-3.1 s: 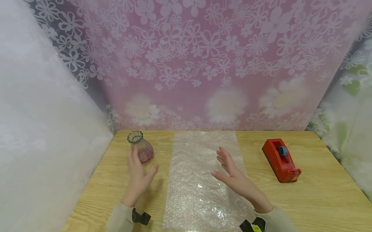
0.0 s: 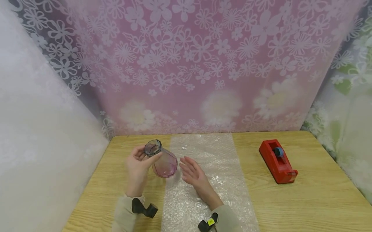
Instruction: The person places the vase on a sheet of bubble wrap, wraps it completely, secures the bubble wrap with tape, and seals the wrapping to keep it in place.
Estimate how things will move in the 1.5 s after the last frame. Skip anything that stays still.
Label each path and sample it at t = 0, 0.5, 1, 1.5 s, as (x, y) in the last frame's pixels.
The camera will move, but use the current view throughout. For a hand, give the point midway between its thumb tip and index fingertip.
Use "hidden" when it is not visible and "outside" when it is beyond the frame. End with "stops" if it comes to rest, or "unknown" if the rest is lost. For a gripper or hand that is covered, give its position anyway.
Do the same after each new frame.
pink and blue glass vase: (162, 160) (174, 165) (183, 168) (200, 178)
left hand: (160, 149) (170, 155) (174, 157) (185, 172)
right hand: (188, 166) (188, 168) (198, 168) (217, 175)

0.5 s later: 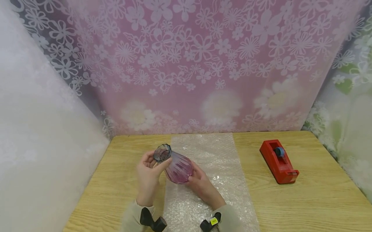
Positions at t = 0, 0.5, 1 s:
pink and blue glass vase: (175, 165) (183, 167) (200, 178)
left hand: (170, 155) (174, 157) (185, 172)
right hand: (189, 168) (199, 168) (217, 174)

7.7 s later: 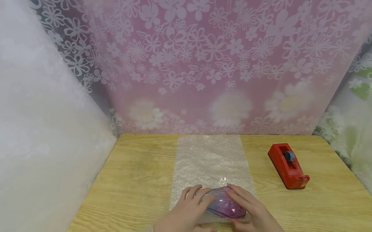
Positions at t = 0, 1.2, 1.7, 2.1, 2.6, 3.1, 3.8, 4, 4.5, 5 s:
left hand: (220, 210) (237, 207) (238, 208) (236, 207) (238, 207) (238, 207) (238, 205) (238, 204) (238, 204) (237, 208)
right hand: (232, 204) (233, 198) (234, 198) (233, 196) (233, 196) (232, 196) (230, 196) (229, 196) (229, 196) (229, 201)

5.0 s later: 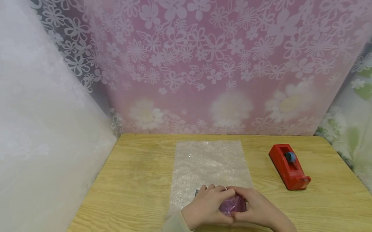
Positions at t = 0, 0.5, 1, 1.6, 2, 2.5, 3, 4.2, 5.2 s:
pink and blue glass vase: (221, 201) (221, 201) (222, 199) (221, 198) (221, 197) (221, 197) (221, 195) stops
left hand: (238, 210) (239, 210) (237, 205) (236, 197) (236, 195) (236, 196) (233, 193) (228, 187) (230, 191)
right hand: (229, 202) (230, 202) (232, 197) (231, 209) (228, 208) (229, 207) (230, 204) (231, 195) (234, 194)

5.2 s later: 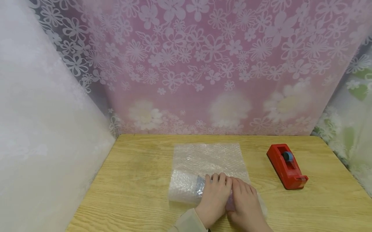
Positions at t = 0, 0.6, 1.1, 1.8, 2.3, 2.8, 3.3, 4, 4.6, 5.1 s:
bubble wrap sheet: (210, 179) (209, 182) (207, 183) (207, 183) (206, 183) (207, 183) (206, 183) (206, 183) (205, 185) (207, 179)
left hand: (229, 191) (228, 197) (228, 197) (231, 201) (230, 201) (231, 200) (231, 201) (231, 203) (230, 204) (232, 196)
right hand: (233, 194) (231, 196) (230, 197) (232, 202) (231, 201) (232, 198) (232, 196) (232, 198) (231, 200) (232, 191)

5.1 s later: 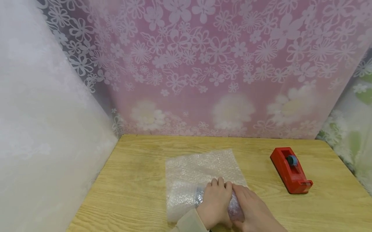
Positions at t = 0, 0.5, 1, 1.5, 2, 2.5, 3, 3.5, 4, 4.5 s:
pink and blue glass vase: (221, 202) (219, 205) (218, 213) (218, 213) (218, 211) stops
bubble wrap sheet: (207, 188) (208, 190) (208, 195) stops
left hand: (233, 207) (233, 210) (228, 218) (221, 217) (227, 213) (229, 209) (228, 214) (228, 216) (229, 216) (231, 213)
right hand: (232, 202) (230, 206) (229, 215) (225, 214) (226, 213) (226, 212) (226, 211) (226, 214) (227, 214) (228, 211)

